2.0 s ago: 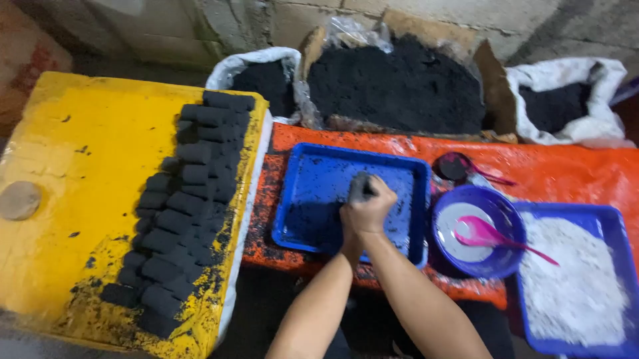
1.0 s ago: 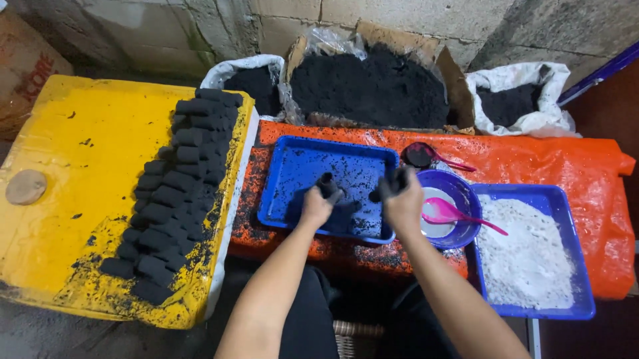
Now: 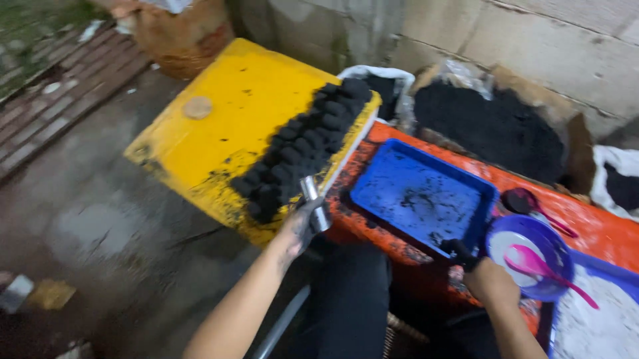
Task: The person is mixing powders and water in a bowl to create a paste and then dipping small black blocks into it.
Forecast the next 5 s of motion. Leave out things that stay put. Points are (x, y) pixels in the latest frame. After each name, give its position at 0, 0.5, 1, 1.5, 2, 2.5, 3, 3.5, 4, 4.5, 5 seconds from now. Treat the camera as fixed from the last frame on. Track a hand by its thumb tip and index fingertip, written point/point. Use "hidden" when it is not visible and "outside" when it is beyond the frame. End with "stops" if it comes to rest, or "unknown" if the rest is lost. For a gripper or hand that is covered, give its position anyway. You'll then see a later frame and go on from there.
silver metal tube mold: (316, 203) (208, 225) (209, 205) (208, 203) (213, 205) (214, 203) (213, 198) (213, 200) (218, 201) (220, 198) (226, 209)
black plunger rod: (459, 253) (326, 242) (235, 238) (237, 234) (238, 235) (244, 235) (245, 232) (243, 234) (244, 236) stops
left hand: (323, 197)/(327, 194) (215, 213)/(221, 214) (213, 192)/(221, 197) (217, 194)/(219, 203) (226, 201)/(228, 207) (228, 200)/(226, 204) (227, 196)/(226, 201) (229, 198)/(227, 201) (235, 200)/(231, 203) (236, 199)/(233, 201) (242, 209)/(240, 215)
right hand: (467, 274)/(477, 277) (328, 263)/(331, 253) (243, 264)/(243, 253) (241, 260)/(245, 254) (241, 257)/(248, 252) (247, 256)/(251, 255) (247, 255)/(255, 250) (243, 254)/(252, 250) stops

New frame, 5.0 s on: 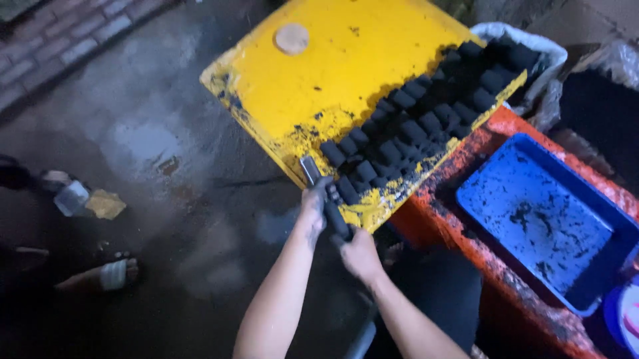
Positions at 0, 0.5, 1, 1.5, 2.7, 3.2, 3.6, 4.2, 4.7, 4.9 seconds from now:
silver metal tube mold: (315, 175) (313, 174) (317, 177) (318, 178) (320, 188) (324, 194) (327, 195) (349, 213) (410, 210) (465, 210)
black plunger rod: (336, 219) (331, 222) (334, 227) (336, 227) (336, 234) (336, 233) (339, 231) (365, 246) (423, 247) (488, 250)
small black charcoal lump: hidden hidden hidden hidden hidden hidden hidden (331, 182) (394, 174) (450, 176)
left hand: (332, 179)/(329, 185) (327, 171)/(313, 184) (328, 181)/(316, 189) (331, 180)/(319, 190) (332, 189)/(322, 200) (335, 198)/(326, 209) (342, 203)/(330, 212) (366, 195)/(347, 203) (420, 191)/(407, 194) (488, 196)/(475, 203)
right hand: (332, 237)/(335, 233) (330, 248)/(341, 237) (326, 245)/(331, 243) (329, 247)/(334, 244) (328, 240)/(330, 238) (330, 238)/(329, 233) (329, 239)/(334, 226) (355, 249)/(364, 230) (426, 262)/(434, 230) (492, 264)/(511, 238)

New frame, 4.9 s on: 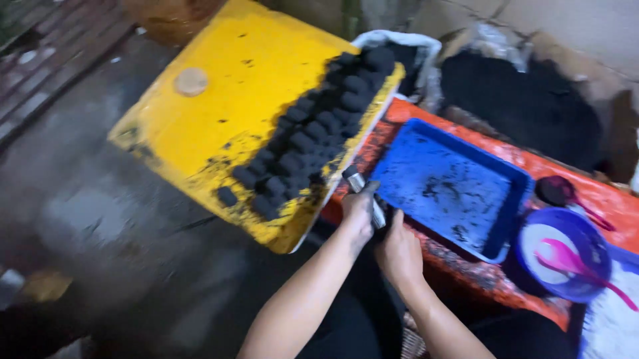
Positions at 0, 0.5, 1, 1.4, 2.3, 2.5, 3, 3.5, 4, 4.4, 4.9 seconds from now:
silver metal tube mold: (366, 198) (453, 211) (444, 206) (450, 211) (421, 188) (423, 186) (407, 152) (409, 173) (405, 169) (404, 155) (397, 164)
black plunger rod: (381, 229) (469, 238) (466, 233) (470, 230) (463, 225) (461, 225) (469, 230) (501, 198) (515, 189) (511, 196) (504, 197)
small black charcoal lump: (349, 173) (441, 183) (433, 180) (416, 135) stops
left hand: (379, 181)/(374, 191) (478, 201)/(472, 203) (465, 195)/(465, 201) (471, 203)/(469, 210) (434, 174)/(430, 182) (438, 167)/(435, 175) (417, 131)/(396, 129) (432, 157)/(428, 156) (418, 165)/(421, 146) (411, 165)/(408, 141) (406, 200)/(411, 180)
right hand: (387, 241)/(397, 213) (449, 234)/(456, 223) (460, 242)/(476, 239) (462, 235)/(474, 232) (470, 257)/(476, 246) (468, 258)/(470, 245) (480, 268)/(485, 252) (489, 233)/(517, 217) (501, 211)/(506, 201) (496, 205)/(503, 199) (483, 214)/(483, 205)

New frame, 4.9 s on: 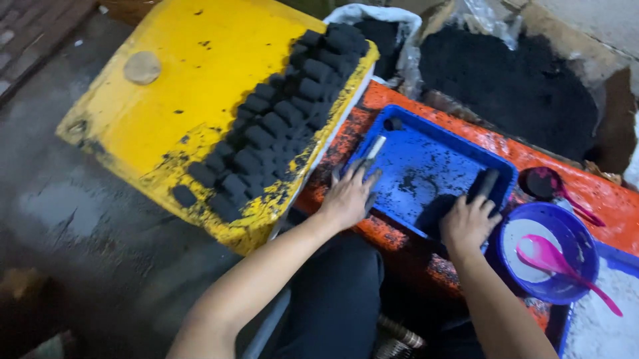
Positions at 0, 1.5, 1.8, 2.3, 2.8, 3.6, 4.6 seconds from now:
black cylindrical charcoal briquette: (184, 195) (178, 190) (211, 147) (243, 112) (244, 113) (232, 114) hidden
left hand: (374, 197)/(381, 175) (185, 201)/(153, 164) (207, 158)/(176, 120) (241, 116)/(216, 85) (243, 118)/(220, 94) (234, 124)/(220, 96) (320, 138)/(334, 118)
right hand: (461, 209)/(462, 199) (437, 229)/(451, 211) (434, 229)/(452, 211) (434, 222)/(450, 211) (438, 224)/(453, 211) (438, 222)/(455, 211) (436, 232)/(447, 220)

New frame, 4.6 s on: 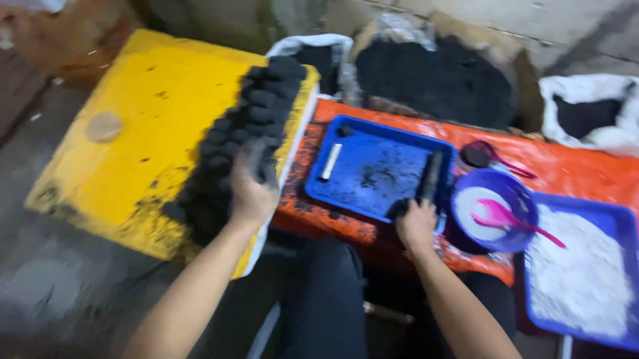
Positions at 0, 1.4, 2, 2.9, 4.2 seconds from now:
small black charcoal lump: (344, 131) (378, 154) (356, 139) stops
round purple bowl: (493, 210) (493, 210) (493, 210) (491, 208) (388, 183)
pink plastic rice spoon: (509, 218) (509, 218) (509, 218) (509, 218) (396, 180)
left hand: (267, 157)/(274, 138) (376, 159)/(382, 146) (359, 145)/(360, 131) (478, 210)/(450, 198) (361, 154)/(360, 163)
right hand: (401, 218)/(408, 206) (407, 213)/(415, 198) (411, 214)/(418, 198) (528, 227)/(526, 223) (421, 185)/(420, 191)

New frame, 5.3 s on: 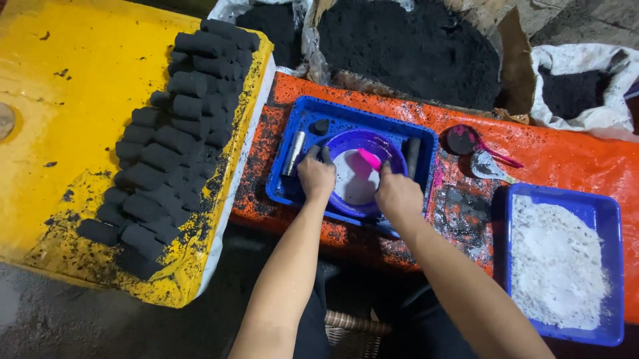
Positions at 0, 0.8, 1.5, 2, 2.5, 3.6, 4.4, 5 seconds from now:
pink plastic rice spoon: (373, 162) (391, 165) (360, 170) (364, 189) (379, 157) (372, 183) (392, 167) (379, 183)
right hand: (383, 188)/(382, 172) (402, 181)/(405, 170) (371, 187)/(368, 174) (379, 204)/(370, 187) (387, 169)/(384, 153) (391, 190)/(375, 181) (401, 171)/(396, 167) (386, 186)/(386, 182)

